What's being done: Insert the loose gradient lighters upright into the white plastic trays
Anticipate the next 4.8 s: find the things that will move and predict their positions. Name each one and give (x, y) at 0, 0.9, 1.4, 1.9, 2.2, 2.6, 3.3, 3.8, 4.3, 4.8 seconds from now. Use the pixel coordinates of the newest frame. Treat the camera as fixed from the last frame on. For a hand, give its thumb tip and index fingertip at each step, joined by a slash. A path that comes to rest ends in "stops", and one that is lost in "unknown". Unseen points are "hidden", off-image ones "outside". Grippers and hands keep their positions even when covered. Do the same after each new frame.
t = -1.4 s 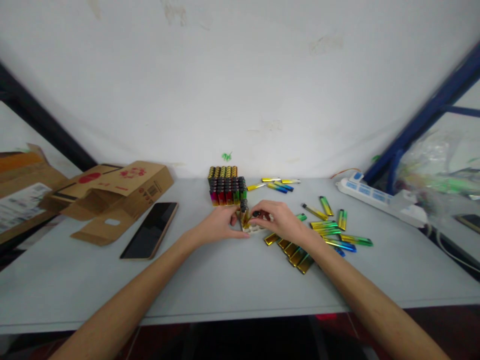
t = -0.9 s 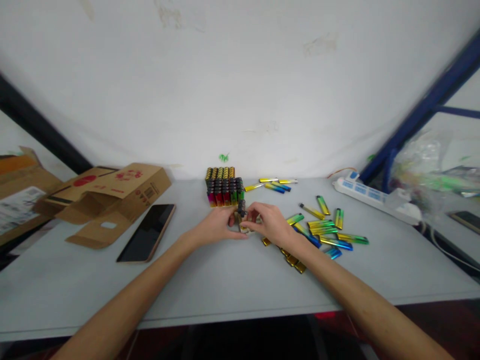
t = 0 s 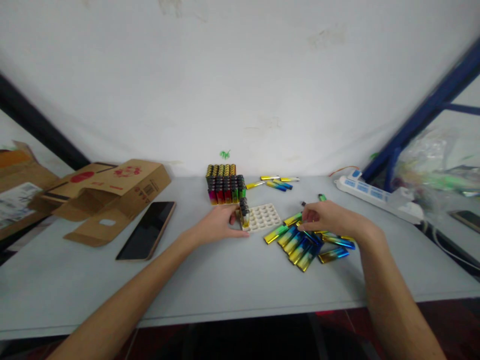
blue-gold gradient lighter: (309, 233) (295, 195) (278, 198) (279, 198) (284, 205) (285, 203) (259, 202) (252, 203) stops
right hand: (299, 227)/(305, 225) (291, 184)/(288, 188) (266, 201)/(270, 202) (270, 195)/(271, 204) (274, 198)/(286, 213) (273, 200)/(285, 212) (255, 205)/(253, 201) (249, 207)/(248, 205) (251, 214)/(248, 208) (284, 192)/(277, 185)

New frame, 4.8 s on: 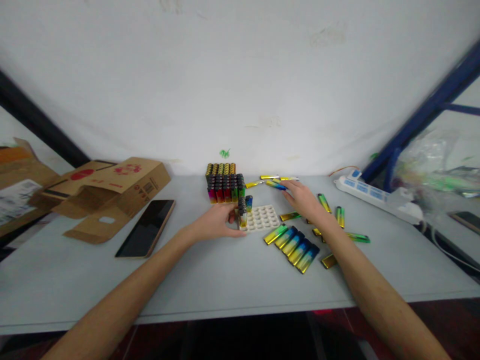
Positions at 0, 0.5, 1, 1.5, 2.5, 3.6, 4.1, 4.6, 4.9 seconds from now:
blue-gold gradient lighter: (275, 185) (281, 192) (281, 183) (285, 183) hidden (248, 219) (244, 220) stops
green-gold gradient lighter: (290, 216) (290, 216) (290, 216) (290, 216) (290, 216) (290, 216) (290, 216) (290, 216) (285, 203)
right hand: (283, 192)/(276, 185) (284, 195)/(280, 190) (279, 186)/(280, 181) (282, 180)/(277, 183) unknown

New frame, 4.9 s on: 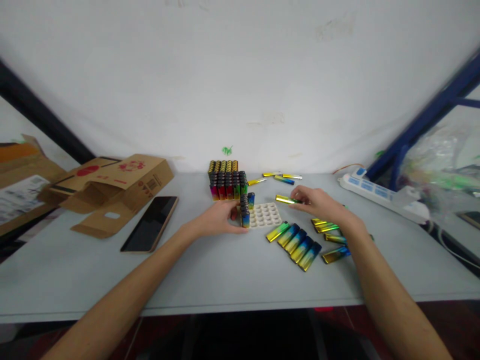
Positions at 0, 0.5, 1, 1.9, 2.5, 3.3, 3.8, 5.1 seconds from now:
green-gold gradient lighter: (287, 200) (286, 200) (288, 196) (275, 193) (255, 204) (251, 202) stops
right hand: (289, 205)/(291, 202) (285, 185)/(280, 194) (274, 189)/(286, 207) (270, 193)/(269, 194) (260, 201)/(256, 199) (254, 205)/(246, 197) (259, 203)/(252, 192) (292, 176)/(294, 170)

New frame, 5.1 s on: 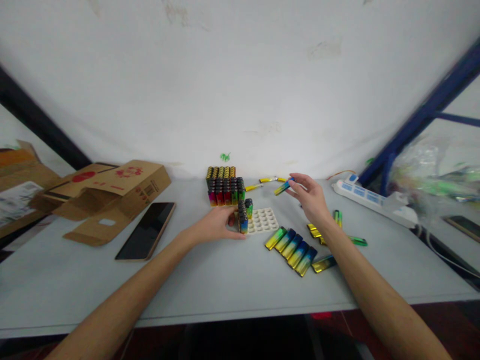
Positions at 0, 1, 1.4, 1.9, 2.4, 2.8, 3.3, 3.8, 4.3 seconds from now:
blue-gold gradient lighter: (283, 188) (277, 199) (278, 206) (273, 204) (256, 208) (252, 212) stops
yellow-silver gradient lighter: (253, 187) (253, 187) (253, 187) (253, 187) (253, 187) (253, 187) (253, 187) (254, 188) (262, 195)
yellow-silver gradient lighter: (268, 180) (268, 180) (268, 180) (268, 180) (268, 180) (268, 180) (268, 180) (268, 180) (277, 195)
yellow-silver gradient lighter: (284, 180) (284, 180) (284, 180) (284, 180) (284, 180) (284, 180) (284, 180) (287, 182) (301, 198)
right hand: (289, 183)/(290, 177) (276, 188)/(269, 203) (274, 196)/(278, 214) (275, 189)/(266, 205) (254, 209)/(257, 206) (252, 214)/(252, 215) (246, 219)/(254, 217) (261, 190)/(260, 181) (277, 205)/(268, 197)

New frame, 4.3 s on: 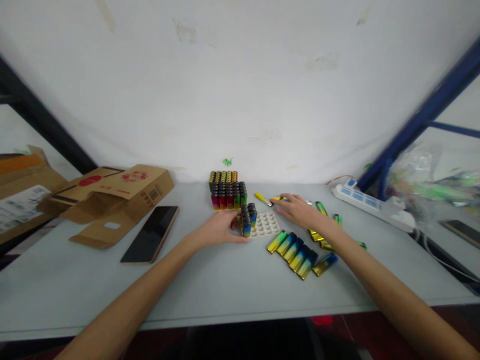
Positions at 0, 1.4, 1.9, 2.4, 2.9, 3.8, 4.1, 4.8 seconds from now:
blue-gold gradient lighter: (307, 265) (296, 248) (296, 217) (276, 195) (278, 208) (268, 208) (260, 216) (257, 221)
right hand: (278, 209)/(269, 201) (298, 254)/(291, 250) (296, 219)/(292, 216) (271, 196)/(267, 195) (265, 206)/(277, 218) (263, 210)/(259, 210) (257, 219)/(254, 214) (257, 226)/(258, 221)

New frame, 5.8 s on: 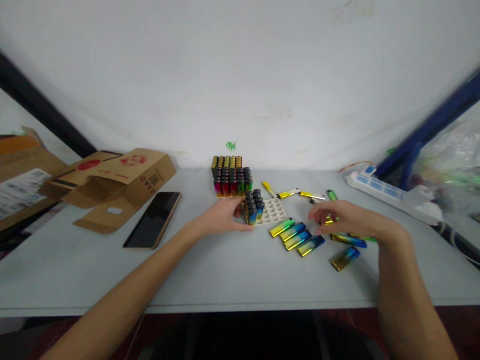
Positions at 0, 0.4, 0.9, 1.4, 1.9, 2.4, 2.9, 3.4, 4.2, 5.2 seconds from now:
blue-gold gradient lighter: (311, 246) (308, 244) (304, 214) (288, 194) (296, 195) (294, 191) (272, 205) (261, 214) stops
blue-gold gradient lighter: (345, 259) (345, 259) (345, 259) (345, 259) (345, 259) (345, 259) (345, 259) (345, 259) (345, 259) (332, 215)
right hand: (311, 231)/(312, 224) (315, 243)/(317, 239) (311, 210)/(308, 205) (280, 184)/(278, 193) (283, 188)/(293, 207) (286, 185)/(281, 195) (268, 208)/(265, 202) (264, 221)/(264, 215) (305, 211)/(305, 210) (329, 207)/(323, 203)

